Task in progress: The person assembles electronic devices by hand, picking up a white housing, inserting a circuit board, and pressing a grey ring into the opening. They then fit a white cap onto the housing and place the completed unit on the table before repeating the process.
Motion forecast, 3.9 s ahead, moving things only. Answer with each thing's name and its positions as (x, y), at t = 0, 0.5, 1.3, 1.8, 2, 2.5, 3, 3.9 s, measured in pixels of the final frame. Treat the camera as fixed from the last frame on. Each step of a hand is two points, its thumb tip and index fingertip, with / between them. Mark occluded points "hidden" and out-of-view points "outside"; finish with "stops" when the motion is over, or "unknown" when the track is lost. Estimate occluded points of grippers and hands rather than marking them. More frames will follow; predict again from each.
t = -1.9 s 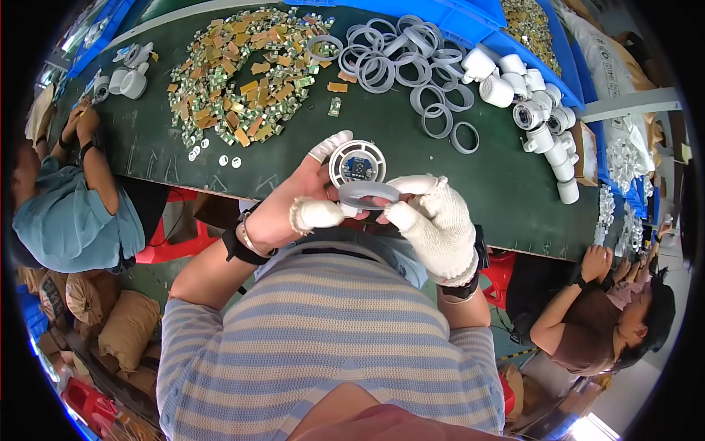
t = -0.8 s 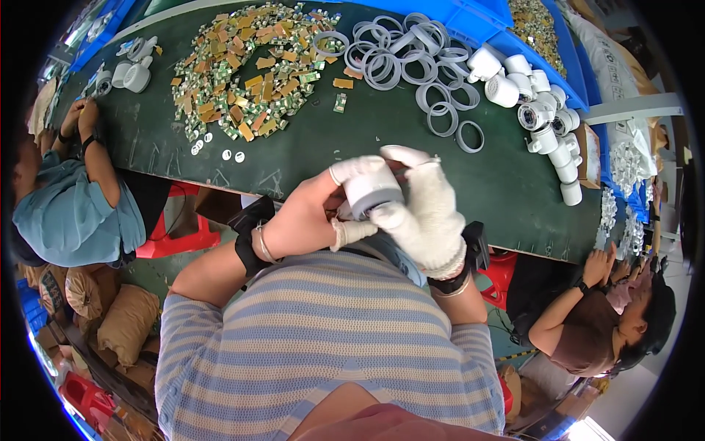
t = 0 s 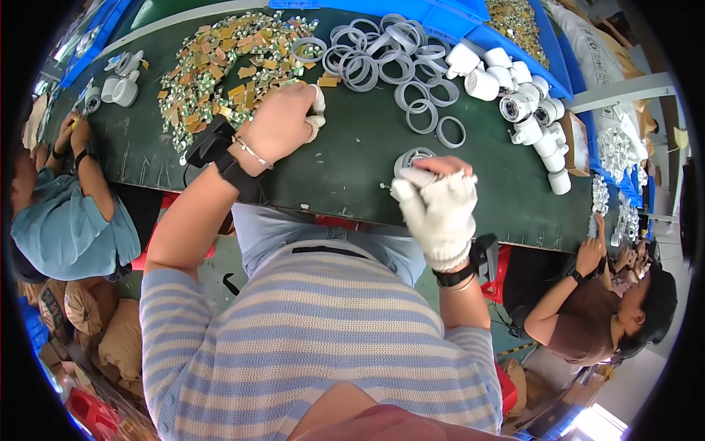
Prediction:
white plastic housing: (415, 172) (376, 213) (374, 218) (370, 221) (369, 218) (367, 218) (365, 218) (362, 205)
small circuit board: (336, 140) (356, 178) (350, 198) (352, 205) (349, 198) (346, 201) (345, 201) (348, 192)
left hand: (312, 113)/(315, 103) (346, 182)/(351, 167) (347, 211)/(349, 189) (349, 213)/(355, 198) (344, 211)/(347, 192) (346, 212)/(349, 197) (347, 214)/(349, 200) (343, 207)/(347, 187)
right hand: (403, 186)/(407, 175) (378, 199)/(380, 190) (373, 207)/(380, 200) (369, 221)/(372, 212) (369, 216)/(374, 206) (369, 208)/(372, 200) (365, 212)/(372, 202) (365, 205)/(368, 196)

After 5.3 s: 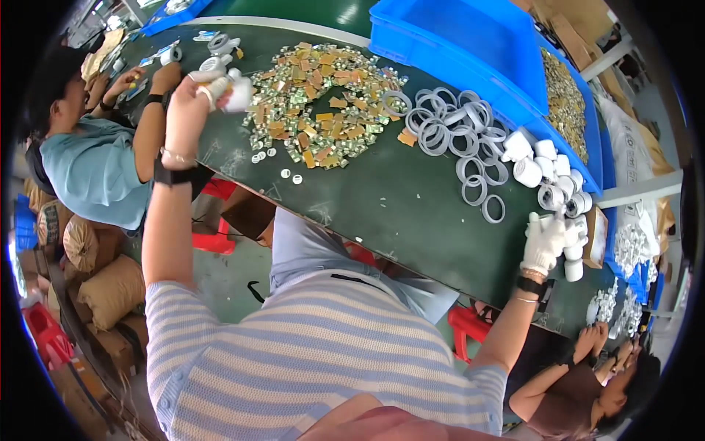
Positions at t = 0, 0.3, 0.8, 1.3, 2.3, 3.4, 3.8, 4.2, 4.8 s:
white plastic housing: (235, 94) (211, 67) stops
white plastic housing: (568, 230) (503, 226) (397, 229) (384, 234) (392, 225) (399, 219) (414, 208) (412, 208) (412, 242)
grey plastic ring: (475, 191) (475, 191) (457, 192) (410, 244) (415, 219) (427, 215) (413, 233) (415, 232) (403, 252)
left hand: (226, 82)/(223, 75) (328, 153)/(327, 118) (388, 235)/(396, 199) (365, 258)/(400, 233) (364, 245)/(394, 218) (371, 239)/(411, 213) (396, 253)/(406, 180) (397, 261)/(404, 178) (402, 276)/(429, 238)
right hand: (544, 218)/(564, 207) (479, 235)/(500, 217) (450, 217)/(454, 208) (426, 258)/(430, 244) (411, 247)/(414, 232) (414, 244)/(422, 231) (425, 250)/(432, 233) (424, 249)/(434, 233) (402, 241)/(417, 219)

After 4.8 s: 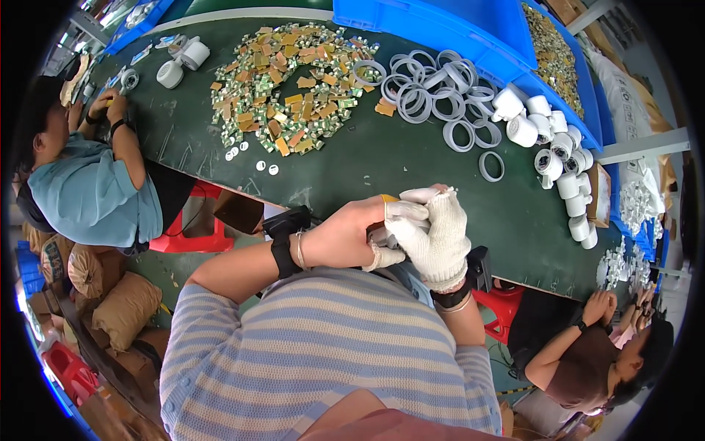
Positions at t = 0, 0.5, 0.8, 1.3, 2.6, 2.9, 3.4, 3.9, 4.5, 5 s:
white plastic housing: (401, 224) (458, 200) (458, 200) (457, 205) (464, 200) (464, 200) (465, 202) (424, 239) stops
grey plastic ring: (394, 235) hidden hidden hidden (468, 197) (468, 197) (468, 197) hidden hidden hidden
small circuit board: hidden hidden hidden hidden (336, 170) (336, 170) (333, 168) (394, 204) (398, 230) (398, 224)
left hand: (397, 259)/(421, 216) (378, 110)/(387, 102) (375, 117)/(378, 114) (374, 92)/(381, 77) (372, 122)/(373, 113) (441, 287)/(459, 274) (317, 172)/(332, 157) (384, 213)/(393, 198) (390, 241)/(396, 221) (393, 234)/(397, 220)
right hand: (392, 223)/(405, 198) (455, 172)/(467, 173) (454, 181)/(465, 176) (448, 189)/(462, 177) (491, 204)/(504, 189) (583, 234)/(582, 224) (444, 230)/(457, 217) (437, 226)/(440, 220) (415, 237)/(420, 231) (411, 236)/(418, 230)

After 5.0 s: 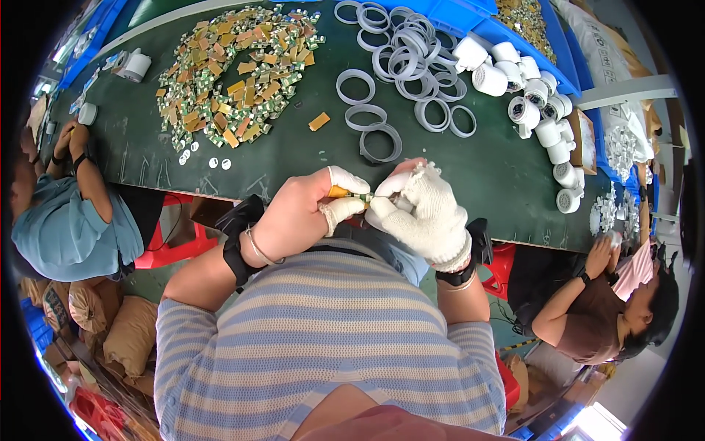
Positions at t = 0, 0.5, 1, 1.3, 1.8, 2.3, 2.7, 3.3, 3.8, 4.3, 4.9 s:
white plastic housing: (391, 209) (379, 216) (378, 213) (337, 208) (92, 96) stops
white plastic housing: (523, 112) (523, 112) (523, 112) (523, 112) (503, 121) (296, 155) (339, 155) (354, 178) (355, 186) (366, 212) (442, 181)
grey plastic ring: (366, 117) (366, 117) (366, 117) (366, 117) (366, 117) (367, 117) (357, 197) (359, 202) (357, 200) (360, 223) (448, 177)
small circuit board: (362, 198) (358, 199) (354, 200) (284, 180) hidden hidden hidden hidden hidden hidden hidden
small circuit board: (319, 121) (319, 121) (319, 121) (319, 121) (319, 121) (319, 121) (319, 121) (319, 121) (319, 121) (319, 121) (345, 154)
left hand: (359, 209)/(362, 193) (359, 219)/(366, 208) (344, 206)/(348, 194) (262, 187)/(263, 168) (195, 128)/(188, 97) (295, 160)/(294, 127) (306, 166)/(331, 121) (356, 236)/(348, 137) (356, 239)/(355, 157) (362, 250)/(380, 196) (307, 131)/(312, 117)
right hand: (379, 209)/(385, 201) (373, 217)/(380, 209) (364, 205)/(369, 199) (394, 178)/(403, 148) (506, 131)/(514, 117) (366, 141)/(368, 121) (391, 206)/(387, 194) (388, 200)/(383, 189) (363, 214)/(378, 155) (343, 216)/(355, 186) (454, 176)/(462, 166)

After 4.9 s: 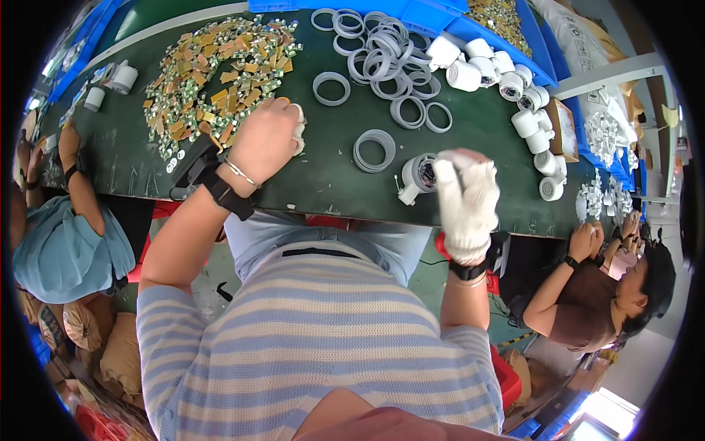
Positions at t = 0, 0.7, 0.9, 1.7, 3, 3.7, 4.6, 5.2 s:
white plastic housing: (422, 175) (385, 223) (384, 216) (380, 205) (367, 202) (117, 117) (112, 111) (112, 111)
white plastic housing: (524, 123) (524, 123) (524, 123) (524, 123) (524, 123) (498, 113) (359, 146) (303, 156)
small circuit board: (325, 153) (360, 193) (358, 198) (355, 209) hidden hidden hidden hidden
left hand: (290, 136)/(293, 122) (347, 203)/(356, 179) (346, 211)/(353, 191) (347, 217)/(350, 199) (335, 215)/(338, 201) (131, 121)/(115, 98) (338, 187)/(332, 132) (293, 158)/(294, 123)
right hand: (433, 169)/(440, 159) (382, 204)/(383, 197) (375, 206)/(375, 201) (373, 211)/(374, 207) (356, 210)/(360, 200) (488, 120)/(507, 111) (399, 158)/(384, 143) (376, 179)/(381, 163)

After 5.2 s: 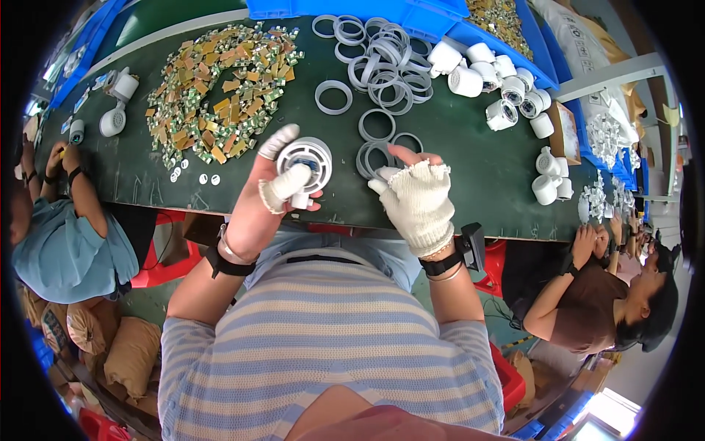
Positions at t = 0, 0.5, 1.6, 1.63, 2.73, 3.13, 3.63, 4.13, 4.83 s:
white plastic housing: (304, 166) (337, 176) (359, 216) (361, 219) (398, 174) (370, 201) stops
grey plastic ring: (378, 161) (350, 201) (356, 231) (359, 232) (401, 168) (390, 175) (376, 185) (359, 196) (359, 195)
small circuit board: hidden hidden hidden hidden hidden (338, 193) (348, 206) (346, 210) (347, 213)
left hand: (294, 169)/(295, 133) (329, 207)/(324, 142) (363, 256)/(372, 193) (362, 261)/(371, 194) (297, 168)/(306, 156) (330, 193)/(339, 182) (340, 216)/(342, 197) (338, 224)/(338, 206) (341, 224)/(342, 205)
right hand: (378, 187)/(382, 171) (375, 214)/(369, 187) (341, 218)/(359, 177) (341, 215)/(358, 179) (371, 198)/(372, 189) (368, 196)/(371, 192) (368, 212)/(368, 205) (364, 217)/(365, 207) (364, 217)/(366, 208)

